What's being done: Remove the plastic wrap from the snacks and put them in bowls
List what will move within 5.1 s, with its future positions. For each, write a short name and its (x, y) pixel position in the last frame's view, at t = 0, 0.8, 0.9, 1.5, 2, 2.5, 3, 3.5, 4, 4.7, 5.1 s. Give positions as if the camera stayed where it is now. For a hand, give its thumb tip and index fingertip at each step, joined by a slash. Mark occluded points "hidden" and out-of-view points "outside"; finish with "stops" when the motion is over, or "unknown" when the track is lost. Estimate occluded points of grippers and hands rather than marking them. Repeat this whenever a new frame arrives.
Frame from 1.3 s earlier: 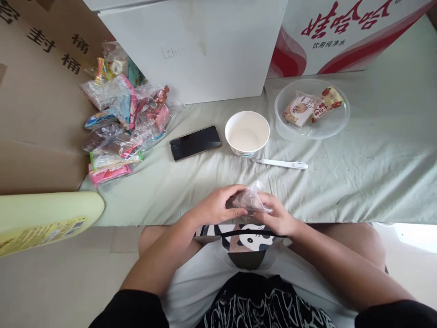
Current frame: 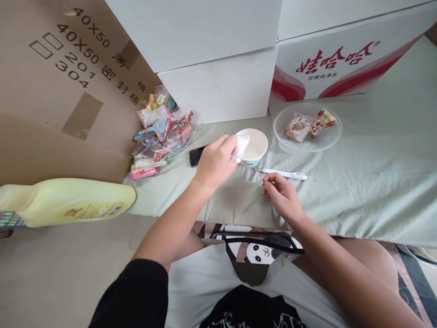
clear plastic wrap sheet: (240, 147) (250, 149) stops
clear plastic wrap sheet: (147, 153) (147, 153) (147, 153) (152, 152) (214, 182) (229, 170) (220, 165) (234, 179) (239, 181) (228, 184) (230, 183)
dark brown and red snack packet: (147, 153) (147, 153) (147, 153) (152, 152) (213, 181) (228, 169) (219, 165) (233, 179) (238, 183) (230, 186) (231, 186)
white craft knife: (284, 174) (284, 174) (284, 174) (284, 174) (284, 174) (276, 180) (260, 190) (274, 176) (280, 178) stops
left hand: (229, 156)/(235, 156) (184, 166)/(184, 162) (182, 168)/(180, 163) (161, 161)/(159, 155) (202, 166)/(210, 171) (230, 175)/(227, 164) (216, 168)/(213, 166) (242, 191)/(234, 172) (247, 197)/(245, 184) (217, 166)/(214, 171) (223, 170)/(221, 165)
right hand: (262, 183)/(263, 183) (259, 188)/(258, 188) (257, 189)/(257, 189) (255, 192)/(256, 193) (270, 181)/(269, 174) (270, 180)/(270, 179) (256, 190)/(251, 185) (261, 184)/(260, 176) (253, 190)/(248, 187) (251, 192)/(243, 182) (251, 191)/(244, 184)

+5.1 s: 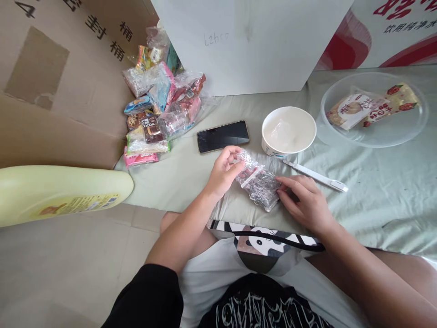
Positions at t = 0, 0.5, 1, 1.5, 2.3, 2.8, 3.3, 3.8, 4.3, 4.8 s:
clear plastic wrap sheet: (259, 182) (268, 176) (271, 177) (270, 177) (263, 184) (267, 198) (258, 199) (250, 201) (261, 191) (270, 208)
dark brown and red snack packet: (261, 186) (273, 177) (272, 177) (276, 177) (272, 184) (281, 193) (274, 189) (271, 195) (325, 183) (379, 115)
left hand: (249, 163)/(242, 155) (239, 158)/(232, 161) (247, 166)/(248, 167) (240, 177)/(236, 185) (252, 178)/(240, 173) (261, 183)/(258, 176) (249, 170)/(245, 179) (259, 178)/(253, 184) (242, 163)/(237, 169) (250, 184)/(240, 189)
right hand: (280, 189)/(271, 180) (307, 180)/(300, 181) (304, 183)/(298, 188) (315, 193)/(300, 184) (293, 200)/(290, 191) (284, 232)/(296, 248) (285, 201)/(280, 190) (267, 206)/(270, 180) (329, 183)/(319, 174) (365, 199)/(346, 158)

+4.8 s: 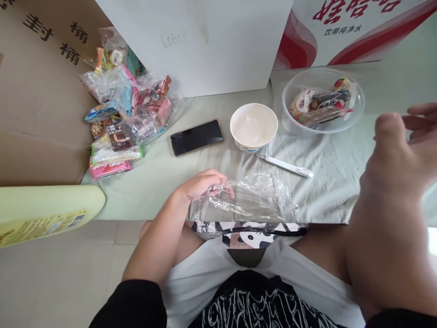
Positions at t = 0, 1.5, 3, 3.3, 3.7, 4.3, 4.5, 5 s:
clear plastic wrap sheet: (245, 202) (240, 192) (230, 186) (229, 186) (233, 184) (248, 174) (247, 172) (242, 169)
left hand: (224, 182)/(215, 188) (213, 168)/(215, 157) (196, 142)/(189, 147) (198, 144)/(183, 145) (194, 141)/(182, 144) (210, 171)/(207, 155) (204, 161)/(199, 156) (203, 158)/(199, 145)
right hand: (317, 182)/(302, 148) (303, 150)/(309, 148) (266, 178)/(261, 166) (270, 173)/(265, 175) (267, 183)/(262, 156) (293, 156)/(287, 151) (293, 155)/(286, 152) (291, 160)/(283, 150)

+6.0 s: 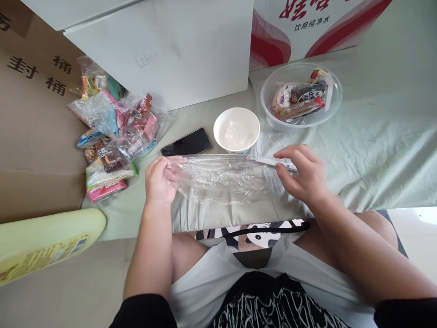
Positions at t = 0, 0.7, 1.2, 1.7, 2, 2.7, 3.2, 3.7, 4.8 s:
clear plastic wrap sheet: (227, 178) (220, 190) (219, 208) (237, 204) (235, 187) (232, 176) (230, 180) (232, 174) (237, 184)
left hand: (172, 157)/(171, 169) (203, 185)/(195, 172) (204, 197)/(205, 177) (205, 171)/(213, 159) (186, 152)/(207, 148) (225, 182)/(224, 168) (218, 183)/(223, 178) (221, 181)/(220, 170) (223, 183)/(226, 184)
right hand: (277, 164)/(273, 160) (251, 192)/(249, 166) (244, 217)/(230, 179) (237, 210)/(227, 184) (247, 188)/(247, 167) (255, 182)/(247, 177) (252, 182)/(240, 177) (254, 178)/(249, 178) (254, 188)/(250, 193)

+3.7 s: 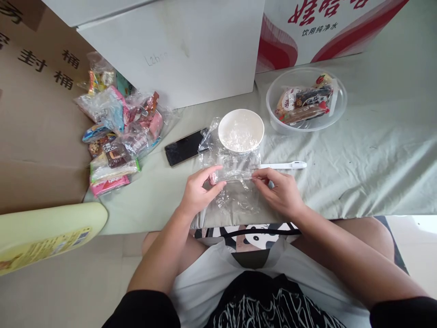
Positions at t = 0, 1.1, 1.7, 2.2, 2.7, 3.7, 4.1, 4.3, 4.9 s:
clear plastic wrap sheet: (234, 174) (239, 184) (227, 215) (231, 205) (244, 200) (240, 197) stops
left hand: (223, 181)/(223, 170) (225, 183)/(228, 184) (222, 183)/(215, 189) (231, 181)/(230, 187) (226, 185)/(220, 187) (227, 182)/(221, 171) (225, 182)/(222, 173) stops
right hand: (256, 178)/(251, 178) (256, 189)/(252, 194) (246, 216)/(242, 206) (243, 213)/(233, 201) (262, 184)/(242, 170) (247, 184)/(248, 187) stops

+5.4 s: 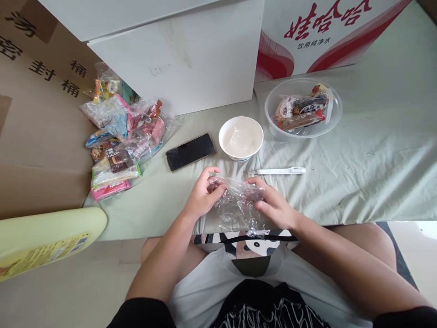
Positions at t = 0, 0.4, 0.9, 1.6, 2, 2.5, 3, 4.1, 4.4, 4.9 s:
clear plastic wrap sheet: (237, 201) (228, 196) (235, 196) (232, 196) (237, 200) (229, 186) (233, 187) (240, 193) (219, 178) hidden
left hand: (228, 185)/(220, 174) (217, 178)/(206, 167) (229, 187)/(227, 176) (231, 192)/(231, 186) (217, 191)/(219, 199) (213, 182)/(212, 175) (206, 173)/(204, 172) (239, 198)/(237, 190) (213, 185)/(206, 192) (250, 133)/(245, 136)
right hand: (247, 204)/(242, 189) (245, 196)/(247, 198) (243, 196)/(243, 198) (246, 199)/(245, 188) (252, 191)/(251, 193) (243, 195)/(246, 183) (245, 194)/(248, 195) (250, 196)/(248, 194) (268, 180)/(266, 178) (282, 162)/(282, 160)

